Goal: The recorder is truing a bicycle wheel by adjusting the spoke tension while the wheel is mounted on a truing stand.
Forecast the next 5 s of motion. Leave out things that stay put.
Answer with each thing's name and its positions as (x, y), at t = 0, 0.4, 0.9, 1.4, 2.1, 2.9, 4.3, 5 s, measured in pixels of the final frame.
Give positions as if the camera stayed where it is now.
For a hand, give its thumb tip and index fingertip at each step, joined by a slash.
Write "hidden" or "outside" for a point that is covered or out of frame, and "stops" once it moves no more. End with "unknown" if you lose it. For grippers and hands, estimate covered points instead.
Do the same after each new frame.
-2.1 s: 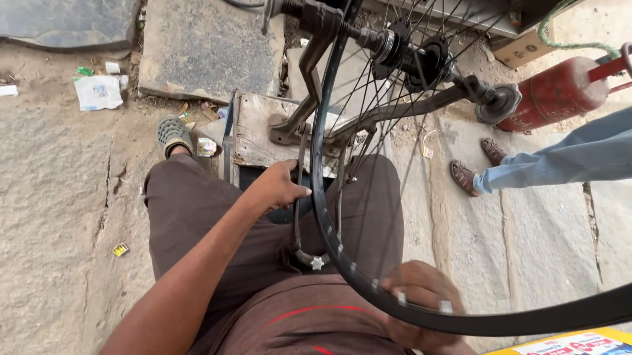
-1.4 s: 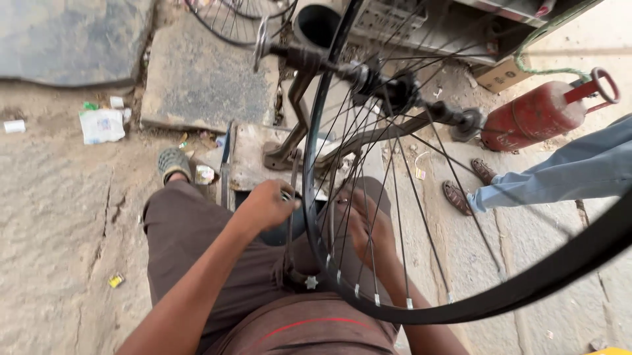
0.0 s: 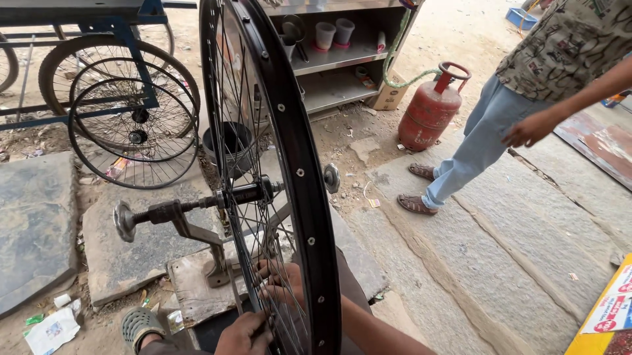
left hand: (264, 334)/(266, 314) (277, 334)/(269, 322) unknown
right hand: (263, 288)/(257, 275) (263, 291)/(257, 281) (265, 287)/(256, 278) (307, 179)/(304, 182) (306, 270)/(297, 281) (268, 312)/(274, 312) (298, 128)/(294, 149) (295, 145)/(293, 168)

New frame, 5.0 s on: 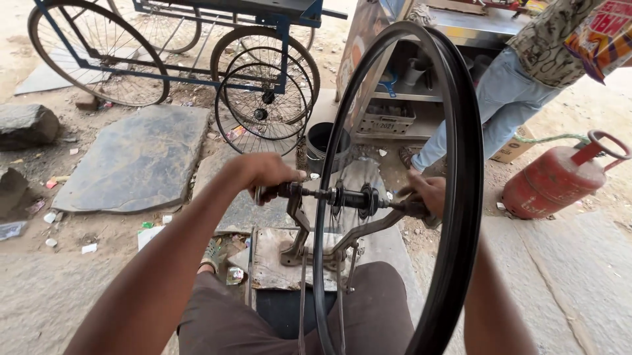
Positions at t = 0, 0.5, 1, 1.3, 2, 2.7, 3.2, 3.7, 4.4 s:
black spoked bicycle wheel: (354, 200) (354, 200) (354, 200) (354, 200) (354, 200) (354, 200) (354, 200) (351, 204) (318, 139)
metal truing stand on wooden base: (311, 247) (313, 243) (311, 234) (314, 240) (313, 238) (312, 239) (309, 233) (301, 243) (308, 235)
left hand: (306, 167)/(281, 187) (308, 167)/(284, 192) (303, 172)/(293, 187) (301, 173)/(288, 194) (302, 173)/(300, 179) (326, 194)/(321, 200) (326, 194)/(325, 197) (307, 204)/(312, 202) (306, 199)/(307, 189)
right hand: (416, 174)/(404, 194) (406, 180)/(406, 195) (416, 185)/(410, 192) (408, 183)/(406, 193) (399, 205)/(405, 207) (430, 214)/(435, 220) (441, 163)/(460, 144) (440, 270)/(414, 248) (372, 140)/(375, 132)

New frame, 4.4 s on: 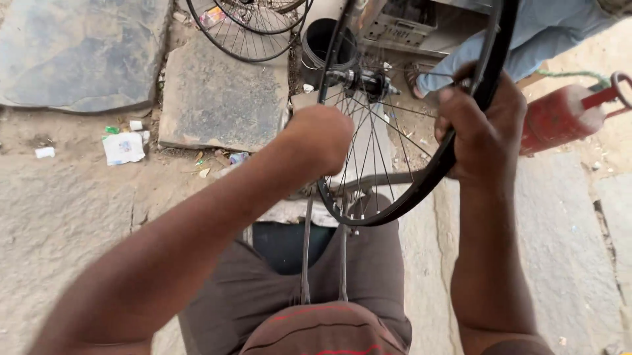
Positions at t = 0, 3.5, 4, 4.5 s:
black spoked bicycle wheel: (369, 83) outside stops
metal truing stand on wooden base: (326, 192) hidden hidden outside
right hand: (448, 97)/(454, 85) outside outside outside

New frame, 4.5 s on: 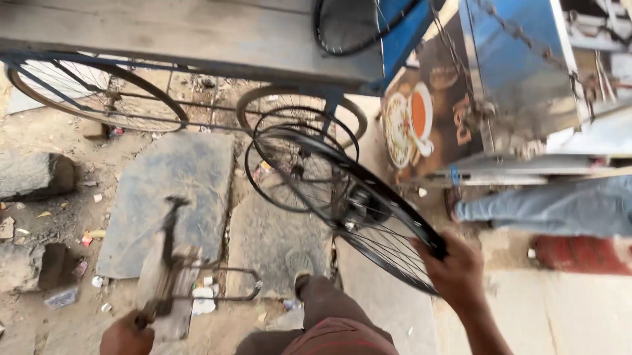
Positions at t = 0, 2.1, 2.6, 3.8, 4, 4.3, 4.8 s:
black spoked bicycle wheel: (360, 205) (558, 333) outside outside outside outside outside
metal truing stand on wooden base: (170, 281) outside outside outside outside outside outside
left hand: (148, 332)/(146, 322) outside outside outside outside outside outside
right hand: (412, 245)/(425, 252) outside outside outside outside outside outside

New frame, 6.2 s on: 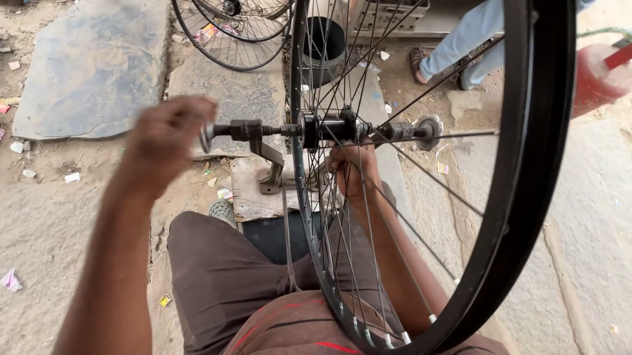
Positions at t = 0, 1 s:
black spoked bicycle wheel: (331, 129) (310, 139)
metal truing stand on wooden base: (291, 177) (273, 179)
left hand: (203, 108)/(213, 120) (308, 111)/(304, 128)
right hand: (337, 150)/(339, 147) (327, 152)/(328, 142)

